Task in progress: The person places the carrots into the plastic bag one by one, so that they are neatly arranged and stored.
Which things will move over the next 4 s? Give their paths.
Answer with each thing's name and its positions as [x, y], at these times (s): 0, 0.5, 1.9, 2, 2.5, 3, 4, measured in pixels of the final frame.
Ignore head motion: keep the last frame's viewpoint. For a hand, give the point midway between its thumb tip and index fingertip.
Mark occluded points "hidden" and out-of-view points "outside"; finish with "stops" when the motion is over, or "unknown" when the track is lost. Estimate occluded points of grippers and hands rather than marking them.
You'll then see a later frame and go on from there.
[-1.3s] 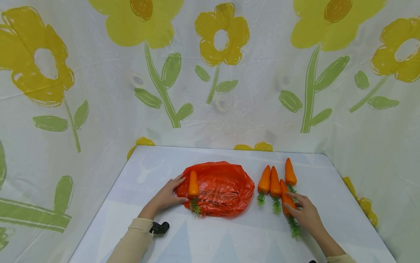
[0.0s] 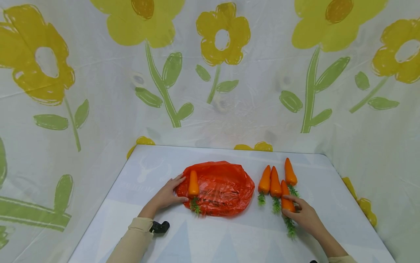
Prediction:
orange toy carrot with green leaves: [287, 202] [287, 201] [287, 197] [287, 197] [286, 196] [282, 197] [272, 196]
right hand: [281, 203] [282, 203] [284, 198] [283, 198] [281, 198] [278, 198] [269, 198]

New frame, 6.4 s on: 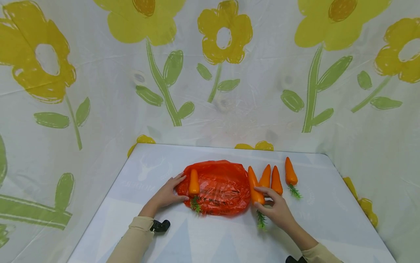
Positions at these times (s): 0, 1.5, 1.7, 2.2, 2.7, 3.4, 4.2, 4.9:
orange toy carrot with green leaves: [255, 191] [241, 192] [240, 192] [236, 192] [233, 190] [226, 190] [220, 188] [214, 187]
right hand: [253, 197] [239, 198] [237, 198] [233, 198] [230, 195] [223, 194] [216, 191] [210, 191]

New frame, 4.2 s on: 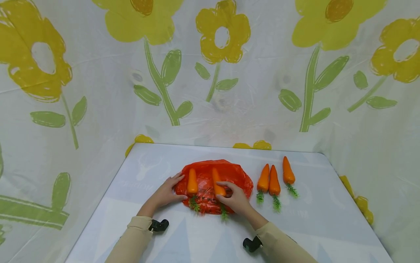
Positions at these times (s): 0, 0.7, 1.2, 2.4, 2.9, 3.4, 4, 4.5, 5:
orange toy carrot with green leaves: [219, 187] [212, 186] [209, 186] [202, 185] stops
right hand: [215, 190] [208, 190] [204, 188] [196, 188] [199, 185] [202, 186] [205, 185] [210, 186] [213, 187]

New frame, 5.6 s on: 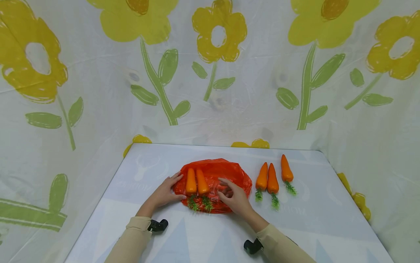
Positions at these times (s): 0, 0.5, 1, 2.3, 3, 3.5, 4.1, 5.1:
right hand: [217, 187] [221, 187] [225, 187] [233, 182] [241, 180] [247, 179] [257, 177] [269, 178]

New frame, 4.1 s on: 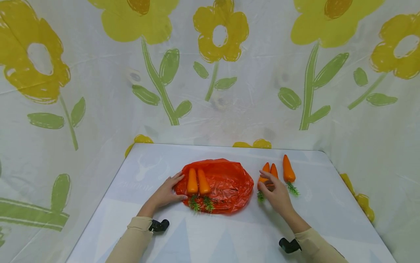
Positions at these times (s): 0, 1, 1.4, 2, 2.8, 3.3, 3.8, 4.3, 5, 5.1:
right hand: [259, 178] [271, 179] [273, 180] [274, 182] [270, 185] stops

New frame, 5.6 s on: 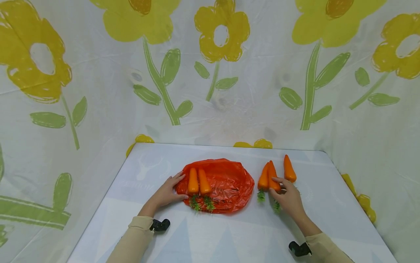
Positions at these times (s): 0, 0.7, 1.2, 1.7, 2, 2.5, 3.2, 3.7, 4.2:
orange toy carrot with green leaves: [274, 180] [271, 180] [269, 180] [267, 180] [265, 180] [264, 180] [260, 181] [257, 181] [253, 183]
right hand: [271, 184] [269, 184] [267, 185] [265, 185] [263, 185] [262, 186] [258, 187] [255, 188] [252, 190]

